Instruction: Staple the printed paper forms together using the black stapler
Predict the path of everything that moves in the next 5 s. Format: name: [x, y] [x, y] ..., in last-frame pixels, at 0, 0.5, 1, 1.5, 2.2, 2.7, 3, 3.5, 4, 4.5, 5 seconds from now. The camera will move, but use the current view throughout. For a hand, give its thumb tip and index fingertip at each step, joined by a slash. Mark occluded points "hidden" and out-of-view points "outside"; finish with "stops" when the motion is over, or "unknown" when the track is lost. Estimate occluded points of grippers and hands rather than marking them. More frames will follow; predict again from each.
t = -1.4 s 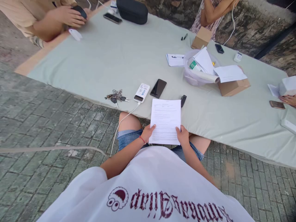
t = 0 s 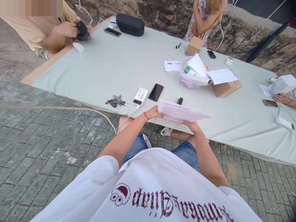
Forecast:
stack of printed paper forms: [182, 112] [183, 112] [185, 113] [176, 120] [177, 123] [187, 115] [188, 115] [177, 118] [174, 123] [174, 127] [178, 127]
left hand: [166, 118]/[168, 112] [164, 118]/[166, 112] [166, 119]/[167, 115] [166, 122]/[169, 120] [167, 123]/[171, 122] [172, 118]/[174, 114] [172, 119]/[173, 115] [167, 119]/[171, 118] [166, 120]/[170, 122] [168, 124]/[172, 131] [167, 121]/[171, 127]
right hand: [180, 121]/[183, 111] [180, 119]/[183, 111] [180, 119]/[182, 113] [184, 128]/[181, 128] [186, 131]/[183, 128] [191, 122]/[190, 117] [185, 120]/[187, 113] [190, 121]/[187, 122] [194, 118]/[193, 116] [183, 106]/[180, 104] [193, 109]/[192, 113]

